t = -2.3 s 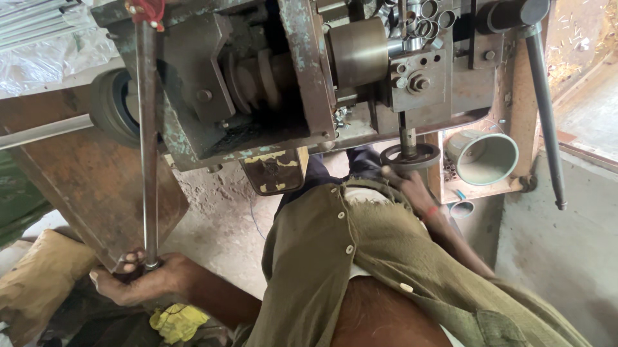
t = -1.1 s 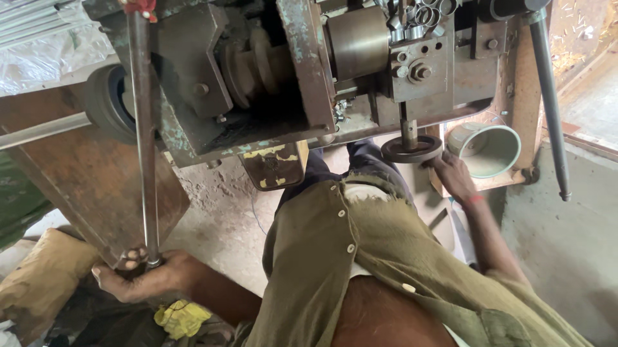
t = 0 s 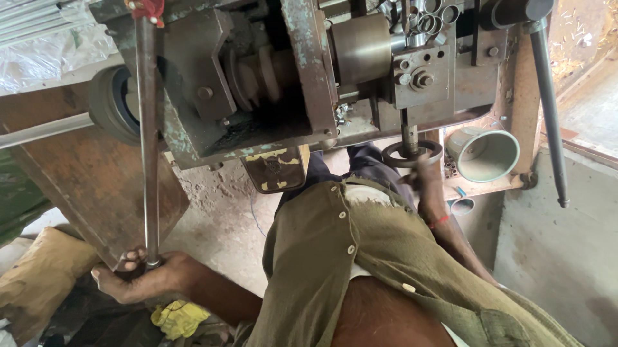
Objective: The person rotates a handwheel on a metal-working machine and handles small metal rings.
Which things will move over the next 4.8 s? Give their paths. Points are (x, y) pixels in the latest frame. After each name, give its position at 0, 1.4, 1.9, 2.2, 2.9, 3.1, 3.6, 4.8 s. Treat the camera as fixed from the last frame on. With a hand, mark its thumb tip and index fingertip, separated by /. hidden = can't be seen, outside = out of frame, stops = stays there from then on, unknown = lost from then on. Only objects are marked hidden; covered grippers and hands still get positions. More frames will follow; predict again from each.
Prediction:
left hand: (102, 282)/(102, 262) (137, 260)/(115, 268) (107, 278)/(108, 261) (102, 275)/(109, 263) (102, 278)/(108, 263) (101, 277)/(104, 259) (113, 281)/(103, 265) (98, 273)/(108, 262)
right hand: (425, 153)/(412, 165) (395, 159)/(396, 159) (428, 164)/(421, 158) (407, 163)/(400, 172) (462, 142)/(433, 166) (426, 156)/(415, 167) (402, 175)/(394, 179) (458, 142)/(425, 148)

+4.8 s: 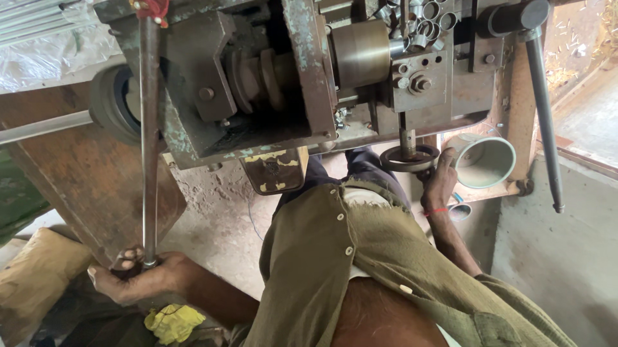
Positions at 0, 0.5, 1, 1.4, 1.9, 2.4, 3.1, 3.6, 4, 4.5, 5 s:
long steel lever with red pivot: (150, 141) (155, 143) (156, 141) (161, 144) (158, 143) (156, 144) (152, 142) (163, 138) (156, 142) stops
left hand: (94, 274)/(104, 263) (133, 271)/(111, 268) (117, 279)/(99, 266) (134, 254)/(103, 277) (114, 280)/(99, 266) (98, 281)/(110, 264) (108, 284)/(101, 266) (149, 249)/(119, 274) (132, 268)/(105, 271) (123, 271)/(99, 269) (127, 262)/(98, 274)
right hand: (454, 150)/(422, 156) (427, 161)/(415, 175) (411, 181)/(403, 176) (404, 163)/(401, 158) (390, 178)/(389, 169) (457, 152)/(426, 154) (421, 163)/(415, 166) (414, 167)/(409, 159) (421, 164)/(414, 161) (452, 155)/(426, 152) (452, 150)/(422, 158)

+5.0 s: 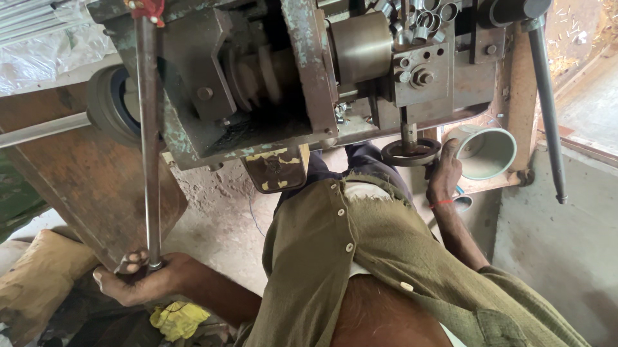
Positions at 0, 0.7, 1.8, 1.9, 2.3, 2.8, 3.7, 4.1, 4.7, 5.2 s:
left hand: (128, 263)/(100, 275) (127, 258)/(101, 273) (136, 264)/(113, 270) (104, 284)/(108, 266) (105, 282)/(112, 265) (111, 281)/(109, 265) (107, 284)/(103, 264) (104, 281)/(106, 266) (144, 255)/(116, 272) (137, 257)/(112, 270)
right hand: (454, 141)/(423, 150) (382, 166)/(382, 160) (457, 146)/(427, 146) (459, 144)/(427, 151) (449, 149)/(423, 166) (424, 174)/(417, 171) (386, 167)/(387, 163) (455, 142)/(427, 145) (389, 162)/(390, 162) (384, 166)/(381, 164)

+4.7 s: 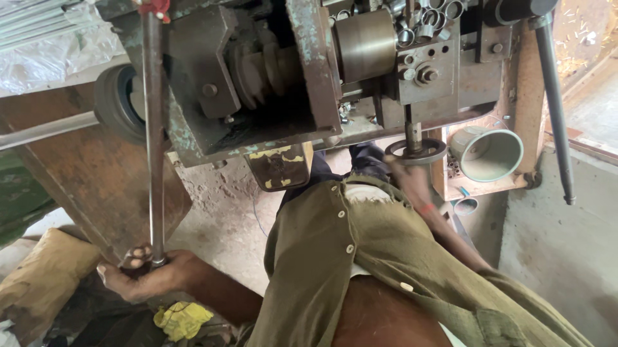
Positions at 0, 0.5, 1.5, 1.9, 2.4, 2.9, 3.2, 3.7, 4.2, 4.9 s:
left hand: (144, 250)/(117, 266) (138, 252)/(113, 264) (100, 273)/(111, 259) (99, 275)/(114, 258) (103, 278)/(92, 257) (145, 251)/(122, 267) (104, 271)/(109, 260) (105, 278)/(105, 260) (111, 282)/(108, 262) (111, 270)/(113, 257)
right hand: (391, 160)/(392, 161) (386, 164)/(383, 162) (449, 144)/(425, 143) (459, 140)/(431, 151) (403, 152)/(403, 153) (414, 154)/(404, 151) (408, 171)/(400, 166) (443, 145)/(421, 153) (464, 140)/(432, 157) (425, 169)/(415, 173)

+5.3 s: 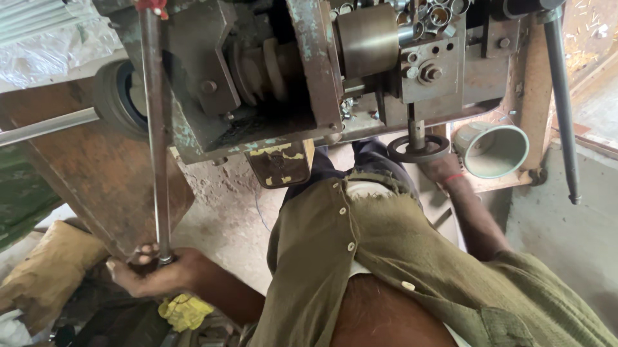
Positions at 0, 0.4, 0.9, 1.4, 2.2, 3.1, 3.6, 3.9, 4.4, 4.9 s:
left hand: (123, 271)/(115, 263) (114, 279)/(105, 261) (104, 274)/(115, 265) (106, 273)/(118, 262) (114, 278)/(115, 261) (108, 278)/(107, 262) (110, 280)/(106, 260) (131, 248)/(107, 266) (137, 254)/(113, 267) (121, 275)/(107, 261)
right hand: (411, 158)/(408, 151) (410, 156)/(410, 149) (460, 141)/(430, 144) (426, 152)/(414, 168) (412, 152)/(407, 148) (457, 144)/(430, 142) (460, 140)/(431, 162) (379, 161)/(382, 165) (389, 156)/(393, 157) (426, 162)/(422, 148)

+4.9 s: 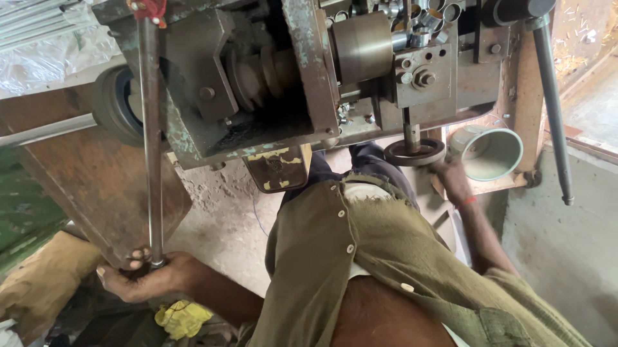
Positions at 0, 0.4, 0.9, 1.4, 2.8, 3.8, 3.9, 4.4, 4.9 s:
left hand: (120, 279)/(105, 264) (118, 278)/(108, 263) (112, 283)/(107, 262) (117, 277)/(103, 261) (128, 271)/(104, 268) (139, 256)/(111, 272) (143, 251)/(113, 275) (147, 250)/(116, 273) (129, 265)/(108, 266)
right hand: (425, 162)/(421, 148) (439, 147)/(416, 164) (462, 143)/(430, 159) (389, 156)/(391, 149) (451, 146)/(428, 145) (435, 167)/(425, 173) (413, 181)/(404, 188) (395, 169)/(394, 170) (426, 154)/(417, 152)

